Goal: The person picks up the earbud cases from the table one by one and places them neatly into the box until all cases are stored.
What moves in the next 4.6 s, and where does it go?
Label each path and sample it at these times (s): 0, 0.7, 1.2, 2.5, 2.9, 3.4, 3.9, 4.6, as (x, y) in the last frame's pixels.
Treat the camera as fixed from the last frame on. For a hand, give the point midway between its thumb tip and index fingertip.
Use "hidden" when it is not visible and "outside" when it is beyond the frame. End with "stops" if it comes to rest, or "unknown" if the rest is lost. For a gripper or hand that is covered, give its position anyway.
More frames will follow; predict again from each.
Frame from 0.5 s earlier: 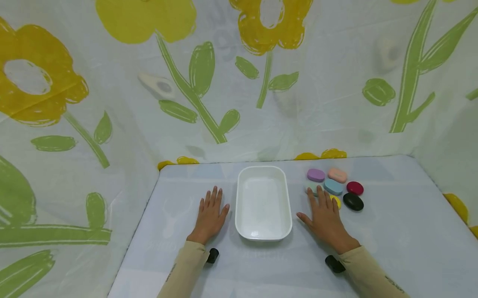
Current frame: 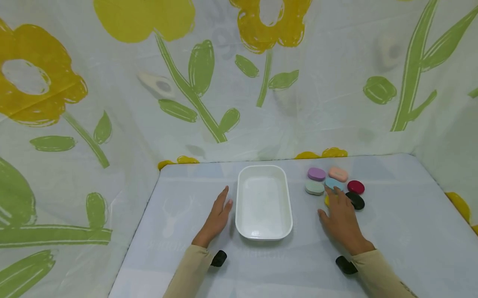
yellow round earbud case: (329, 200) (332, 201) (329, 201) (277, 179) (265, 178) (261, 179) (258, 185) (258, 185)
left hand: (228, 194) (237, 201) (238, 201) (242, 201) stops
right hand: (323, 200) (329, 203) (327, 203) (274, 180) (262, 180) (257, 179) (270, 176) (310, 182)

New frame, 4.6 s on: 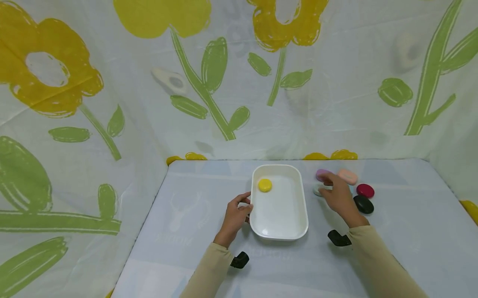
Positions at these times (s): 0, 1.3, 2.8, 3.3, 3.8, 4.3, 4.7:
mint green earbud case: (320, 190) (322, 190) (276, 189) (269, 191) (269, 195) stops
right hand: (318, 183) (322, 191) (275, 190) (268, 193) (270, 192) (312, 182) (338, 186)

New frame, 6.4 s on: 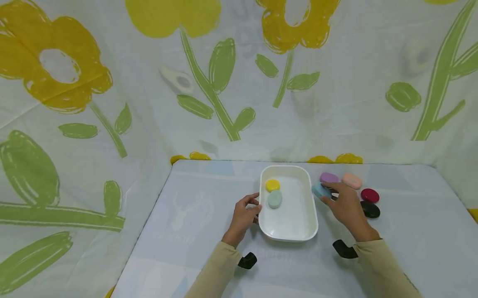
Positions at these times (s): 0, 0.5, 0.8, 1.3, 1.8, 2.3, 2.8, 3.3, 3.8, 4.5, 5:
light blue earbud case: (322, 191) (299, 192) (289, 198) (278, 208) (275, 210) (274, 219) stops
black oval earbud case: (370, 209) (370, 209) (370, 209) (370, 209) (370, 209) (370, 209) (370, 209) (370, 209) (369, 209) (362, 208) (352, 208)
right hand: (321, 192) (299, 194) (288, 200) (275, 212) (273, 215) (284, 210) (321, 203) (355, 205) (373, 210) (361, 211) (350, 210)

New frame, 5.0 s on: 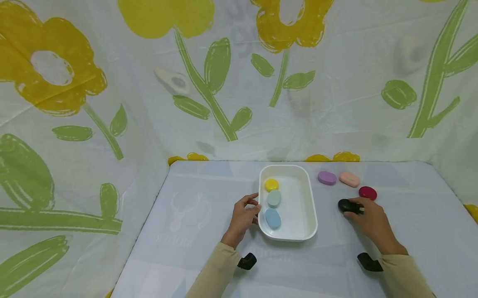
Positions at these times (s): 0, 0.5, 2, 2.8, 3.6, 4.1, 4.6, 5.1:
black oval earbud case: (350, 206) (332, 192) (290, 174) (288, 180) stops
red round earbud case: (367, 193) (367, 193) (367, 193) (367, 193) (367, 193) (367, 193) (365, 193) (354, 196)
right hand: (348, 209) (330, 195) (288, 175) (296, 173) (350, 183) (369, 193) (364, 195) (353, 198)

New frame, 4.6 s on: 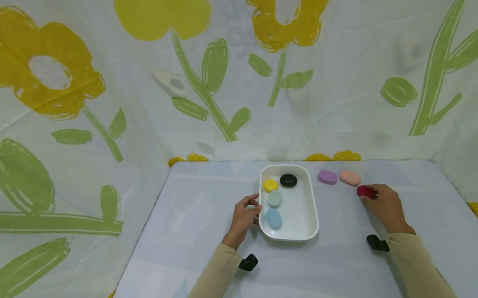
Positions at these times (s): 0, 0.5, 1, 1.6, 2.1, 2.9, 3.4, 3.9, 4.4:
red round earbud case: (366, 192) (354, 195) (342, 199) (327, 189) (300, 185) (290, 189) (291, 195) stops
right hand: (365, 194) (354, 197) (340, 202) (326, 192) (297, 187) (286, 191) (295, 188) (328, 180) (349, 178)

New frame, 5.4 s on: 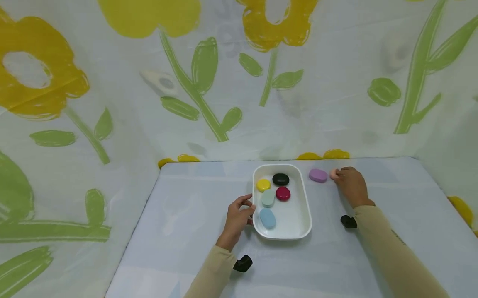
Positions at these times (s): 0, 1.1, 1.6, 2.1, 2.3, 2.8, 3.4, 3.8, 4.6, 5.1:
peach pink earbud case: (337, 175) (338, 175) (336, 177) (334, 182) (333, 186) (326, 193) (301, 191) (290, 197) (283, 206) (284, 208)
right hand: (336, 173) (336, 175) (336, 177) (335, 181) (333, 184) (327, 193) (301, 193) (288, 200) (281, 204) (304, 186)

